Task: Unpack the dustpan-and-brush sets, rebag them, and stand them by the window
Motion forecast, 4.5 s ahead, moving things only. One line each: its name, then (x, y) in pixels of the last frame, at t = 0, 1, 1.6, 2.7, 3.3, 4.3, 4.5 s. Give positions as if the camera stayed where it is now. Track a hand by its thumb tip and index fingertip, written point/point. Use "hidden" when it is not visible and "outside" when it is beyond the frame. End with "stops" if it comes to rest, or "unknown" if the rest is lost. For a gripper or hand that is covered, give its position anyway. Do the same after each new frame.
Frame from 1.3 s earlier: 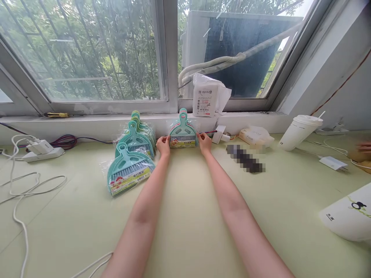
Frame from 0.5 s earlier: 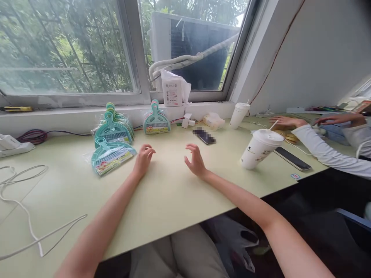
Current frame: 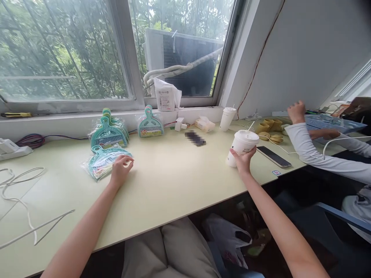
large white cup with straw: (242, 148) (196, 261) (192, 274) (167, 247) (166, 242) (169, 249) (167, 247)
colorful paper label card: (106, 169) (106, 169) (106, 169) (106, 169) (106, 169) (118, 162) (116, 165)
left hand: (133, 161)/(134, 161) (135, 163)/(138, 165) (136, 162)/(139, 163) (139, 165)/(142, 165) (134, 162)/(134, 163) (109, 156)/(107, 156) (99, 162)/(87, 161)
right hand: (232, 149)/(256, 143) outside/(171, 256) outside (181, 259)/(150, 232) (178, 266)/(154, 227) (189, 277)/(167, 230) (170, 269)/(148, 237)

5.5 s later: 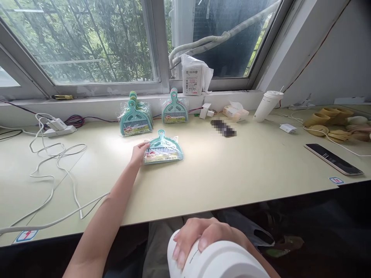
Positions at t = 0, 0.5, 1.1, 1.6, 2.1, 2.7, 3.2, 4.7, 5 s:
large white cup with straw: (212, 260) (221, 257) (288, 138) (292, 138) stops
teal dustpan: (162, 150) (164, 153) (162, 151) (162, 149) (160, 146) (156, 135) (162, 141) (176, 138) (173, 138)
teal hand brush: (162, 148) (164, 150) (162, 149) (162, 147) (160, 144) (155, 134) (161, 139) (175, 136) (172, 136)
clear plastic bag: (162, 151) (164, 153) (161, 152) (163, 149) (163, 147) (155, 137) (158, 143) (114, 137) (110, 155)
colorful paper label card: (161, 158) (162, 159) (160, 158) (161, 156) (163, 155) (160, 144) (164, 149) (185, 143) (181, 144)
left hand: (152, 145)/(151, 143) (154, 147)/(154, 149) (152, 145)/(154, 146) (151, 143)/(154, 144) (152, 143)/(153, 139) (144, 140)/(148, 134) (156, 146)/(155, 142) (104, 145)/(99, 141) (155, 137)/(154, 133)
right hand: outside/(182, 243) (235, 257)/(191, 240) (276, 144)/(297, 130) (282, 136)/(312, 128) (195, 232)/(185, 226) unknown

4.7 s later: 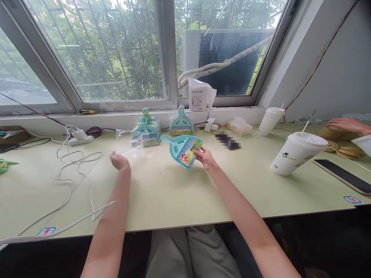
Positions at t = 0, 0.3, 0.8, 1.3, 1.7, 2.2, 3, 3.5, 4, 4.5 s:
teal dustpan: (183, 149) (181, 149) (173, 156) (192, 169) (180, 165) (175, 165) (186, 162) (190, 162) (190, 161) (188, 159)
teal hand brush: (182, 148) (179, 147) (173, 155) (182, 170) (203, 152) (207, 158) (206, 153) (187, 160) stops
clear plastic bag: (131, 147) (132, 162) stops
colorful paper label card: (191, 154) (188, 154) (232, 152) stops
left hand: (119, 154)/(115, 150) (164, 148)/(163, 144) (163, 150)/(166, 150) (178, 156)/(183, 158) (172, 156)/(175, 156) (162, 155)/(159, 158) (172, 164)/(172, 157) (175, 167)/(180, 161) (176, 168)/(182, 167) (172, 155)/(173, 145)
right hand: (193, 151)/(195, 147) (191, 151)/(192, 148) (208, 143)/(203, 150) (186, 156)/(186, 161) (200, 144)/(193, 148) (204, 152)/(209, 153) (204, 154)/(204, 152) (183, 165)/(181, 163) (185, 164)/(183, 164) (183, 156)/(185, 155)

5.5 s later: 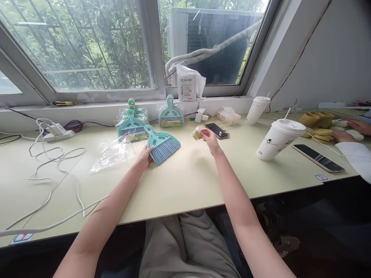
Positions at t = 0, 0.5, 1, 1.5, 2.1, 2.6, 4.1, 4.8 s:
teal dustpan: (162, 145) (166, 148) (167, 146) (168, 144) (171, 143) (170, 151) (172, 134) (167, 137)
teal hand brush: (162, 145) (166, 148) (167, 144) (167, 142) (169, 142) (169, 150) (171, 133) (166, 135)
clear plastic bag: (112, 155) (112, 155) (112, 155) (112, 155) (107, 160) (127, 155) (170, 134) (167, 137)
colorful paper label card: (198, 134) (171, 151) (170, 153) (173, 148) (175, 146) (175, 151) (175, 143) (172, 146)
left hand: (156, 146)/(154, 144) (162, 150)/(161, 145) (163, 151)/(160, 143) (164, 150)/(160, 141) (128, 155)/(128, 148) (139, 151)/(145, 149) (167, 148)/(168, 143) (154, 144)/(149, 138)
right hand: (200, 134)/(200, 134) (180, 148)/(180, 148) (183, 143)/(189, 136) (173, 148)/(174, 147) (177, 147)/(177, 145) (177, 151)/(175, 148) (176, 144)/(177, 142) (172, 145)/(173, 144)

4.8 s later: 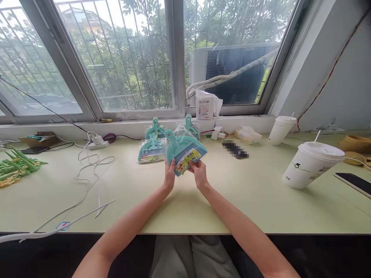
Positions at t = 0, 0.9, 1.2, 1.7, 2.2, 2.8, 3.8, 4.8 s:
teal dustpan: (184, 151) (190, 148) (192, 150) (187, 148) (189, 146) (190, 149) (183, 152) (186, 155)
teal hand brush: (184, 150) (190, 146) (191, 148) (186, 147) (189, 144) (190, 148) (182, 151) (186, 154)
left hand: (172, 157)/(168, 151) (185, 164)/(177, 151) (186, 166)/(178, 153) (184, 166)/(176, 153) (180, 159)/(179, 151) (184, 163)/(182, 156) (177, 162)/(174, 153) (180, 165)/(179, 156)
right hand: (188, 159)/(189, 158) (201, 153)/(199, 154) (203, 152)/(199, 154) (195, 157)/(196, 155) (197, 156)/(198, 153) (197, 156)/(198, 153) (200, 159)/(196, 160) (199, 159)/(199, 149)

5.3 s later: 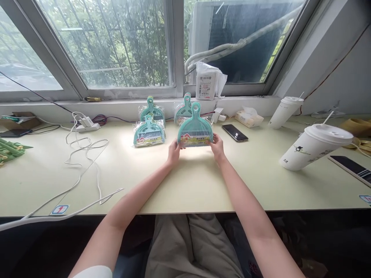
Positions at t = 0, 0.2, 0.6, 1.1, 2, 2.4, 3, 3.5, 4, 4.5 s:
teal dustpan: (195, 130) (199, 128) (187, 118) (187, 115) (186, 114) (184, 133) (184, 133) (184, 133) (184, 130) (179, 130)
teal hand brush: (195, 129) (199, 127) (186, 116) (186, 114) (186, 113) (185, 114) hidden hidden hidden hidden
clear plastic bag: (195, 130) (200, 129) (187, 119) (187, 116) (186, 115) (183, 134) (183, 134) (183, 134) (183, 131) (178, 130)
colorful paper label card: (195, 141) (199, 136) (187, 124) (186, 122) (186, 121) (185, 122) hidden hidden hidden hidden
bagged teal dustpan-and-brush set: (149, 134) (149, 134) (149, 134) (149, 134) (149, 134) (149, 134) (154, 158) stops
left hand: (184, 142)/(184, 139) (186, 136)/(187, 137) (178, 125)/(177, 122) (177, 122)/(174, 120) (176, 125)/(170, 120) (171, 134)/(170, 125) (155, 169)/(157, 167) (135, 144)/(135, 142) (127, 150)/(127, 148) (127, 151)/(129, 148)
right hand: (206, 139)/(209, 134) (208, 136)/(212, 131) (198, 124)/(198, 119) (195, 121)/(200, 116) (193, 123)/(201, 112) (194, 131)/(197, 121) (189, 145)/(189, 133) (189, 143)/(177, 142) (187, 142)/(180, 145) (189, 133)/(181, 136)

